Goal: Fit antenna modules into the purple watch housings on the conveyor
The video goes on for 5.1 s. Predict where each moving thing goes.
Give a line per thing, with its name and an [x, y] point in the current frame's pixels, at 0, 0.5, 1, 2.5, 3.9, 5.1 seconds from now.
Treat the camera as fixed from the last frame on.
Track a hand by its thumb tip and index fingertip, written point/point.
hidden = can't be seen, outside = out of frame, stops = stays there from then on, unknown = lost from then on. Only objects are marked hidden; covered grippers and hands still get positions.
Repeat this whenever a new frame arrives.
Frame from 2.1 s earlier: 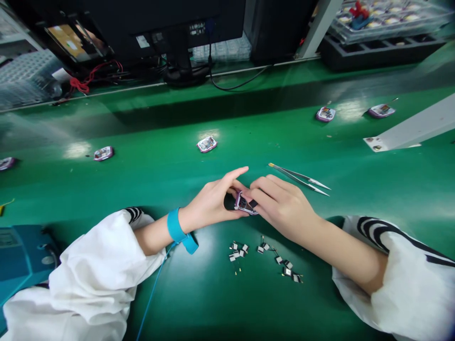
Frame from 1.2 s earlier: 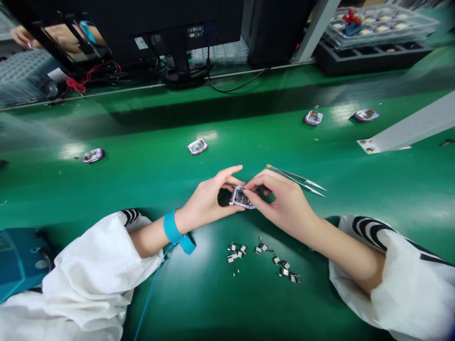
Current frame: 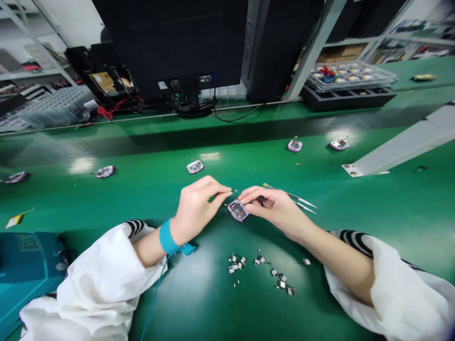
small black pressing tool: [261, 200] hidden hidden [261, 206] [264, 210] [261, 207]
small square antenna module with wire: [230, 193] [228, 212] hidden [237, 207] hidden hidden
left hand: [231, 194]/[233, 193] [227, 206]/[232, 206] [237, 215]/[237, 218] [240, 215]/[240, 217] [239, 210]/[241, 213] [239, 212]/[237, 218]
right hand: [244, 207]/[241, 205] [231, 224]/[223, 192] [235, 222]/[234, 205] [246, 219]/[242, 192] [249, 209]/[247, 208] [247, 219]/[243, 198]

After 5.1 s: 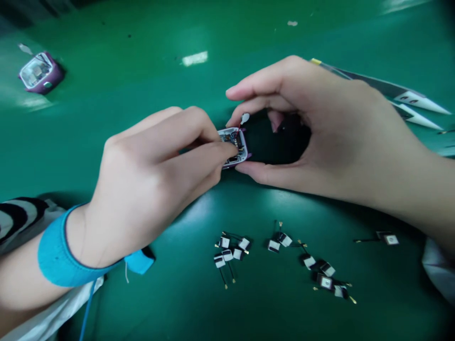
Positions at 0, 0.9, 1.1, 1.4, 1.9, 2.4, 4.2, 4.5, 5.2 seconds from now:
small black pressing tool: [288, 128] hidden hidden hidden hidden [319, 79] [266, 165] [262, 146] hidden
left hand: [224, 152]/[223, 167] [223, 160]/[239, 157] [222, 159]/[237, 159] [221, 161]/[236, 156] [226, 162]/[235, 155] [227, 160]/[234, 159] unknown
right hand: [246, 164]/[234, 108] [245, 163]/[230, 106] [245, 162]/[230, 106] [247, 161]/[231, 105] [247, 160]/[231, 102] [285, 103]/[260, 107] [255, 158]/[283, 195] [247, 152]/[287, 177] unknown

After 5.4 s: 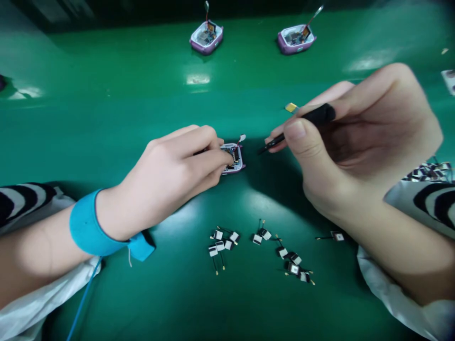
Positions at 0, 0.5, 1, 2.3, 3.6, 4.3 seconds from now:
metal tweezers with yellow end: [299, 111] [299, 111] [299, 111] [346, 154] [340, 170] [345, 166]
small black pressing tool: [302, 125] [262, 160] [254, 147] [345, 165] [323, 181] [322, 180]
right hand: [286, 130]/[322, 134] [247, 165]/[277, 178] [245, 153]/[274, 162] [267, 173]/[301, 164] [255, 177]/[265, 170] [259, 174]/[271, 175]

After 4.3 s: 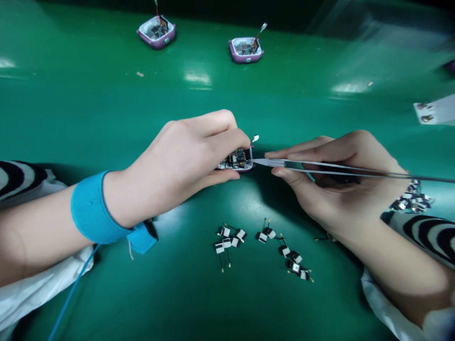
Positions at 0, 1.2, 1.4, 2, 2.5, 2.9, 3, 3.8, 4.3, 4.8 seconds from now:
purple watch housing: [237, 158] [236, 158] [236, 157] [236, 156] [237, 169] [237, 185] [252, 185] hidden hidden hidden
metal tweezers with yellow end: [352, 170] [348, 171] [353, 174] [343, 165] [406, 49] [285, 129] stops
small black pressing tool: [341, 179] [336, 181] [341, 181] [339, 176] [406, 124] [333, 146] hidden hidden hidden hidden
small square antenna module with wire: hidden hidden hidden hidden [234, 171] [235, 188] [251, 190] hidden hidden hidden
left hand: [239, 173]/[247, 150] [239, 176]/[243, 151] [239, 174]/[244, 153] [243, 175]/[245, 154] [252, 191]/[252, 140] [219, 172]/[281, 161] [233, 190]/[275, 144] outside outside unknown
right hand: [275, 171]/[290, 172] [273, 174]/[293, 173] [271, 173]/[292, 175] [277, 166]/[299, 172] [353, 117]/[354, 90] [306, 136]/[299, 125] [283, 168]/[271, 164] unknown

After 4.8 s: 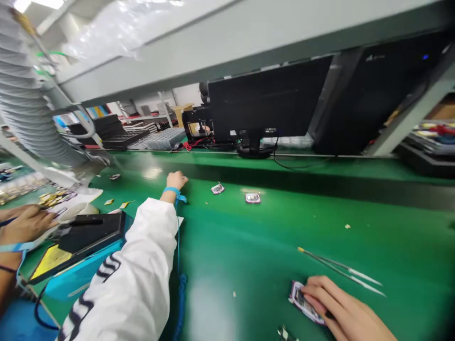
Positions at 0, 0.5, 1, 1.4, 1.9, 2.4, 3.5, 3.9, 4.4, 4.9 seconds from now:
purple watch housing: hidden [303, 301] [303, 299] [303, 302] [302, 298] [310, 302] [313, 307] [313, 299] stops
purple watch housing: [218, 189] [218, 189] [218, 189] [212, 187] [242, 222] stops
purple watch housing: [252, 198] [256, 209] [262, 225] [280, 243] stops
small black pressing tool: hidden hidden hidden hidden hidden hidden hidden hidden [330, 316] [345, 301]
left hand: [196, 177]/[193, 172] [260, 215]/[258, 205] [262, 221]/[262, 211] [221, 188]/[218, 182] [281, 296]/[295, 251] [297, 305]/[322, 272] [302, 311]/[320, 275] [298, 303]/[314, 267] [298, 301]/[312, 265] [301, 307]/[312, 270]

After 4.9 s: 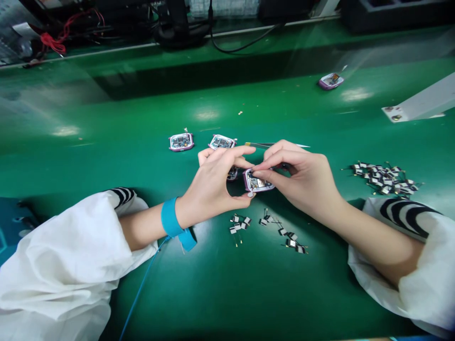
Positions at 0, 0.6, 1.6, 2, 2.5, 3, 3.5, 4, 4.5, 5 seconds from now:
purple watch housing: [258, 181] [256, 186] [150, 116] [142, 127] stops
purple watch housing: [232, 174] [232, 174] [232, 174] [232, 174] [232, 174] [228, 172] [247, 180] [246, 173] [239, 168] [241, 169]
small black pressing tool: [286, 168] hidden hidden hidden hidden [252, 162] [254, 163] [257, 164] stops
small square antenna module with wire: hidden hidden hidden hidden hidden hidden hidden [221, 173] [235, 167] [237, 167]
left hand: [248, 192]/[256, 154] [247, 197]/[254, 165] [156, 127]/[136, 100] [236, 211]/[246, 214] [243, 214]/[239, 223] [231, 187]/[236, 185] [221, 178]/[224, 180] [224, 173]/[230, 172] [234, 176]/[238, 179] [237, 175]/[240, 179]
right hand: [255, 171]/[256, 173] [259, 179]/[260, 180] [231, 148]/[227, 129] [236, 140]/[219, 139] [243, 156]/[228, 152] [235, 164]/[228, 165] [256, 193]/[231, 160] [251, 183]/[237, 153] [237, 188]/[232, 156] [237, 189]/[234, 156]

